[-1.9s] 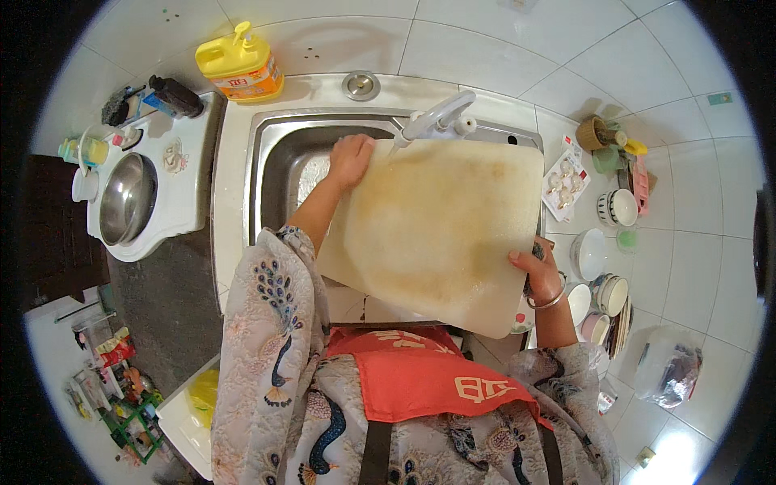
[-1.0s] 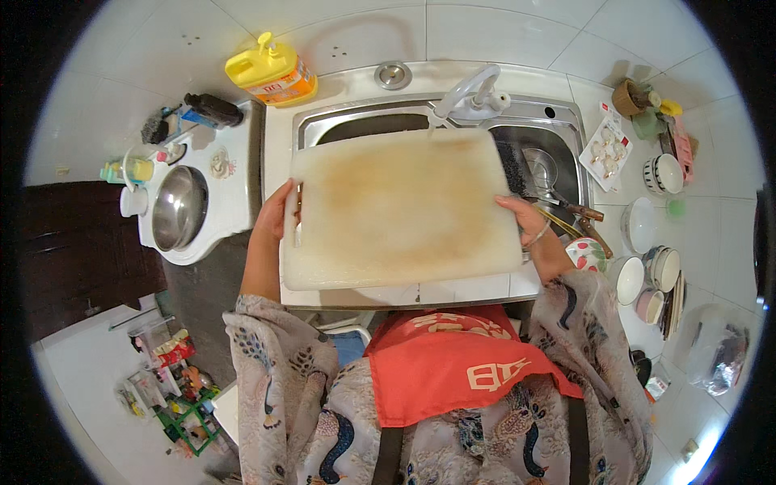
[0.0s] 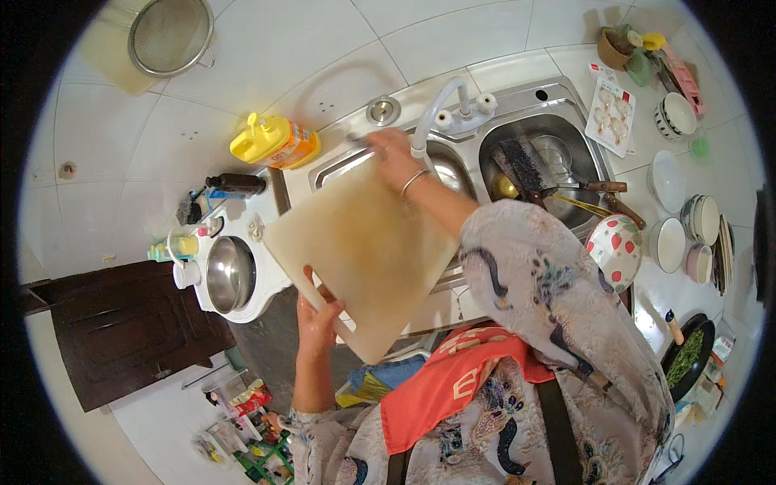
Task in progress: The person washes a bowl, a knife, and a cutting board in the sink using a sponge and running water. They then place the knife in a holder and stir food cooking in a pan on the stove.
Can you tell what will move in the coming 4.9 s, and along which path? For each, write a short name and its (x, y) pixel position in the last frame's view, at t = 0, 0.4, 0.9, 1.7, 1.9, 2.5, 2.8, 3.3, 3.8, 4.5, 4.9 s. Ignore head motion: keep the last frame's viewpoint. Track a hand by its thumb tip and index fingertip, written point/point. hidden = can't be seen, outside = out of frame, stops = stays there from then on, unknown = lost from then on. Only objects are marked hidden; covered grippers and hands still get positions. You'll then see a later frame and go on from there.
white plastic cutting board: (361, 252) (352, 241) (341, 229) (338, 237) (353, 244) (400, 276) (389, 274) (429, 224) (481, 160) (358, 185) (336, 243)
steel wool scrubber: (361, 142) (384, 189) (360, 260) (440, 225) stops
left hand: (339, 307)/(308, 265) (329, 308)/(294, 274) (327, 291)/(288, 266) (315, 307)/(279, 282) (309, 308)/(284, 278) (346, 316)/(333, 275) (345, 310)/(329, 270) (343, 250)/(353, 248) (383, 162)/(392, 159) (263, 208)/(259, 189) (287, 280)/(270, 249)
right hand: (375, 158)/(367, 144) (409, 198)/(398, 187) (391, 270)/(378, 264) (445, 166)/(448, 161) (434, 149)/(435, 147) (406, 176)/(408, 163) (318, 232)/(320, 221) (496, 158)/(492, 163) (570, 146)/(564, 139) (466, 145)/(453, 151) (424, 151)/(417, 139)

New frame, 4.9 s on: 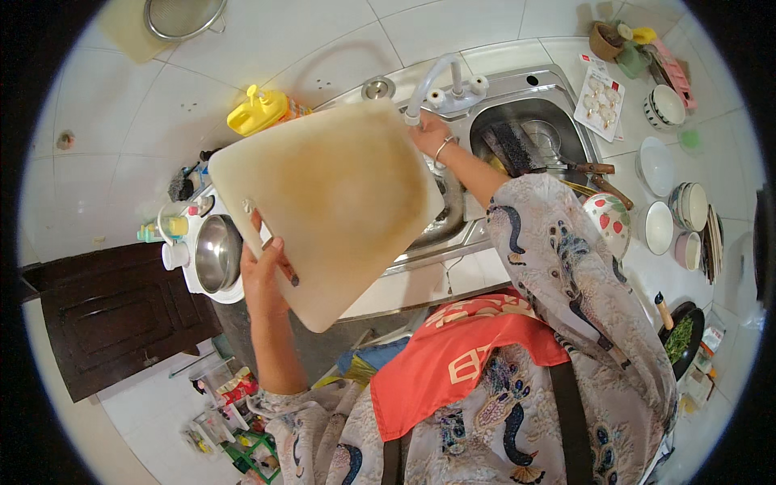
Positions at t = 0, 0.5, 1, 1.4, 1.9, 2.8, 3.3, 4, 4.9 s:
white plastic cutting board: (330, 206) (331, 215) (337, 246) (328, 267) (318, 276) (297, 294) (286, 290) (301, 276) (312, 272)
left hand: (280, 240)/(264, 212) (278, 243)/(268, 224) (263, 268)/(262, 249) (267, 300)/(260, 276) (279, 309)/(267, 287) (289, 353)/(259, 319) (264, 345)/(240, 319) (285, 321)/(262, 299) (299, 317)/(277, 289)
right hand: (417, 129)/(412, 118) (437, 103)/(435, 94) (399, 183)/(404, 179) (391, 203)/(398, 194) (403, 190)/(411, 191) (393, 171)/(387, 190) (352, 144)/(345, 140) (392, 238)/(392, 219) (477, 222)/(480, 203)

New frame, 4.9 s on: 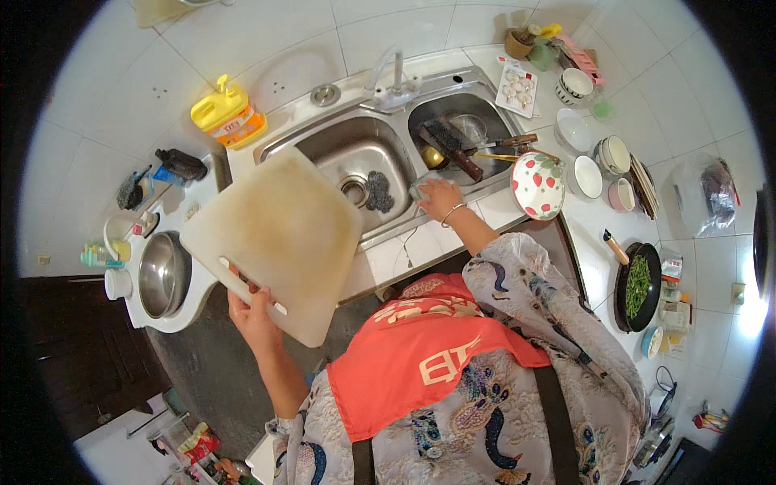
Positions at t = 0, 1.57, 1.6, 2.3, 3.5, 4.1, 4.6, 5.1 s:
white plastic cutting board: (276, 240) (283, 244) (284, 244) (287, 252) (451, 483) outside outside outside
dark rusty cleaver: (433, 137) (435, 43) (425, 39) (304, 115) (352, 458) outside outside outside
hammered cleaver with reddish wooden handle: (447, 135) (445, 33) (434, 30) (321, 95) (349, 463) outside outside outside
left hand: (264, 291)/(238, 264) (273, 281)/(249, 258) (273, 281)/(249, 258) (277, 294)/(250, 272) outside outside outside outside
right hand: (424, 201)/(424, 185) (410, 123)/(406, 114) (402, 121)/(399, 111) (362, 171)/(360, 160) (385, 444)/(361, 424) outside outside outside

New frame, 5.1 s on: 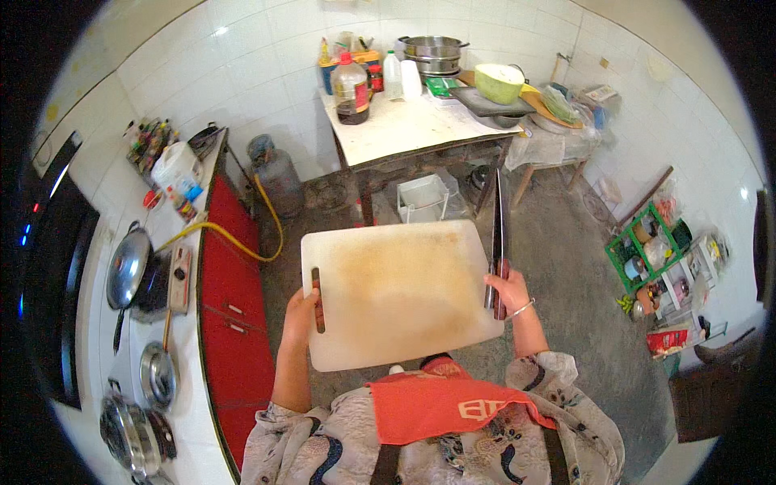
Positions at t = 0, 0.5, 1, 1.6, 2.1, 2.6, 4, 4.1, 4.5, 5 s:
white plastic cutting board: (400, 293) (400, 174) (391, 141) (390, 147) (384, 146) stops
dark rusty cleaver: (497, 218) (450, 122) (423, 104) (420, 109) (399, 121) (394, 128) (391, 130) stops
hammered cleaver with reddish wooden handle: (506, 218) (455, 122) (427, 103) (424, 107) (404, 119) (399, 125) (408, 119) (409, 119) (421, 121) (417, 123)
left hand: (316, 293)/(324, 291) (338, 175)/(341, 176) (344, 150)/(343, 151) (342, 161)/(337, 163) (346, 158)/(338, 152) (367, 157)/(360, 150) (408, 150)/(397, 154) (406, 147)/(394, 153) (398, 148)/(391, 153) (390, 139)/(390, 147)
right hand: (485, 279)/(487, 279) (454, 160)/(457, 161) (429, 130)/(435, 133) (425, 134)/(430, 136) (418, 143)/(425, 144) (415, 145)/(421, 144) (425, 143)/(431, 144) stops

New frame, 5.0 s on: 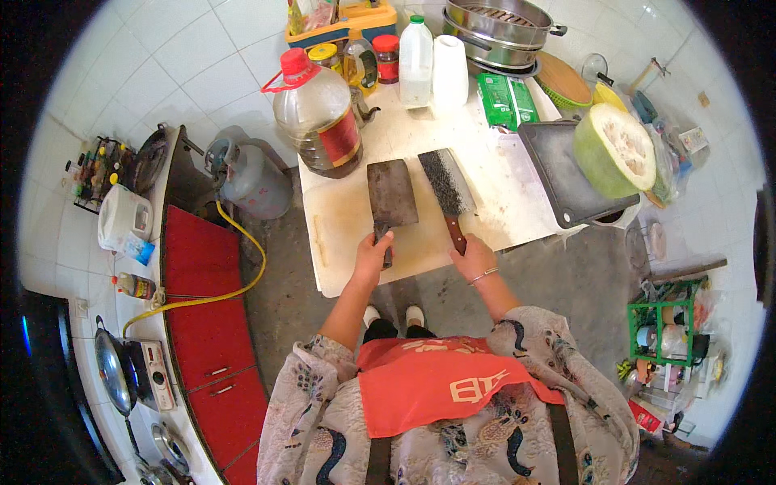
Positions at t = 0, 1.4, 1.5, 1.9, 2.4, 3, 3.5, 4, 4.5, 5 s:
dark rusty cleaver: (392, 194) (391, 169) (400, 135) (399, 43) (384, 3) outside outside outside outside outside
left hand: (390, 233)/(390, 242) (277, 242)/(288, 218) (257, 215)/(267, 192) (257, 105)/(264, 89) outside (307, 10)/(307, 12) (336, 1)/outside (312, 9)/(317, 8) stops
right hand: (452, 249)/(467, 244) (409, 247)/(424, 234) (413, 230)/(430, 215) (438, 98)/(449, 89) outside outside outside outside stops

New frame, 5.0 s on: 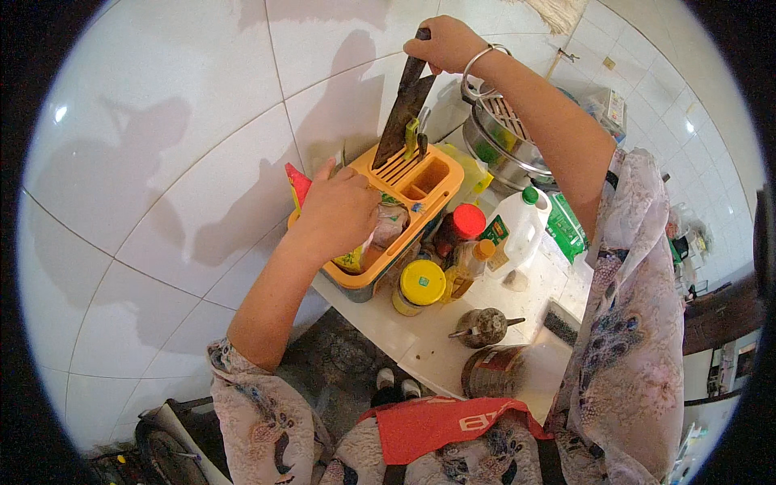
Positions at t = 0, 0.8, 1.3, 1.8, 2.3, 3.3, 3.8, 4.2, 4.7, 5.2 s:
dark rusty cleaver: (403, 121) (399, 121) (392, 133) (393, 136) (400, 137) (400, 138) (394, 136) (399, 131) (388, 130) (386, 124)
left hand: (370, 211)/(369, 205) (370, 210)/(369, 203) (370, 210)/(369, 203) (370, 210)/(369, 200) (379, 132)/(366, 119) (393, 121)/(373, 118) (380, 120)/(359, 120) (383, 115)/(365, 114) (368, 113)/(351, 114) (360, 111)/(343, 112)
right hand: (406, 48)/(427, 58) (381, 57)/(405, 61) (370, 79)/(391, 82) (374, 84)/(397, 91) (376, 90)/(404, 100) (415, 113)/(418, 119) (416, 115)/(418, 115) (418, 113)/(423, 113) (422, 112)/(426, 115) (445, 91)/(449, 94)

